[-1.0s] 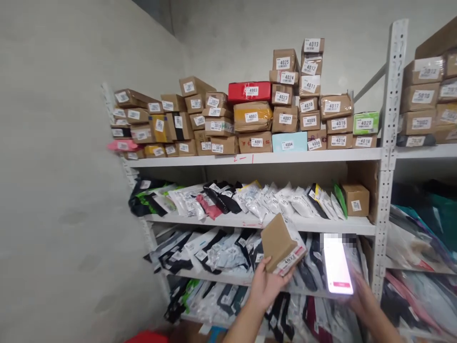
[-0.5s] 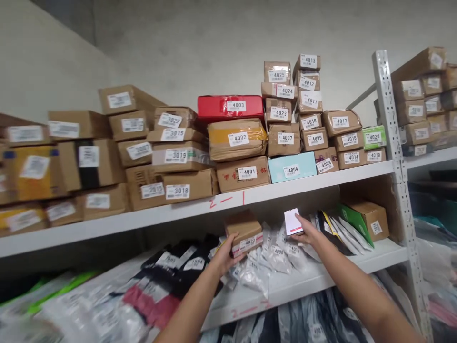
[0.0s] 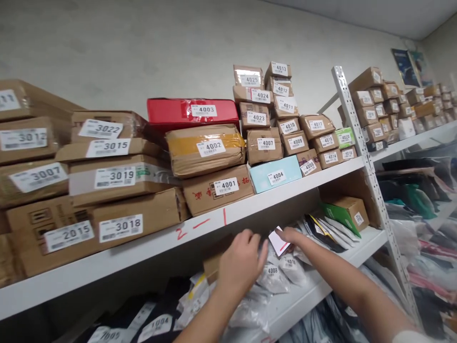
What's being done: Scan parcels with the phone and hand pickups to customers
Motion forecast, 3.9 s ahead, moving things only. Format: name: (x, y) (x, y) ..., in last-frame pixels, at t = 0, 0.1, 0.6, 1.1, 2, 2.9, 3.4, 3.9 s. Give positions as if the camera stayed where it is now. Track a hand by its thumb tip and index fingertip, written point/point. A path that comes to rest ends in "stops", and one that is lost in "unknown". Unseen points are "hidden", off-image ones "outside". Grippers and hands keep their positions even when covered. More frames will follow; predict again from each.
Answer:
flat brown cardboard box, labelled 3015: (111, 150) (111, 150) (111, 150) (111, 150) (111, 150) (111, 150) (116, 152) (128, 149)
left hand: (268, 241)/(262, 246) (288, 230)/(286, 216) (285, 195)/(277, 181) (291, 190)/(278, 182) (290, 191)/(281, 185) (287, 224)/(285, 197) (153, 195)/(58, 189) (157, 184)/(64, 181)
right hand: (270, 224)/(271, 231) (269, 230)/(273, 234) (289, 206)/(286, 199) (300, 193)/(296, 176) (304, 193)/(301, 177) (305, 190)/(308, 182) (135, 168)/(139, 145) (141, 157)/(130, 147)

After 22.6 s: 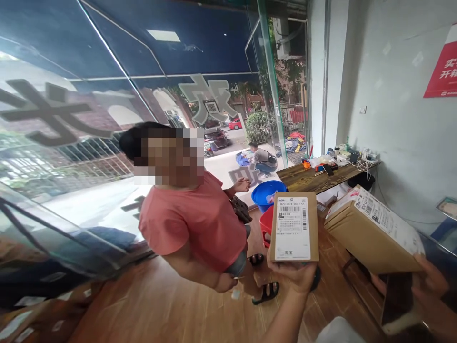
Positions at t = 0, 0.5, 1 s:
flat brown cardboard box, labelled 3015: (294, 228) (290, 218) (286, 211)

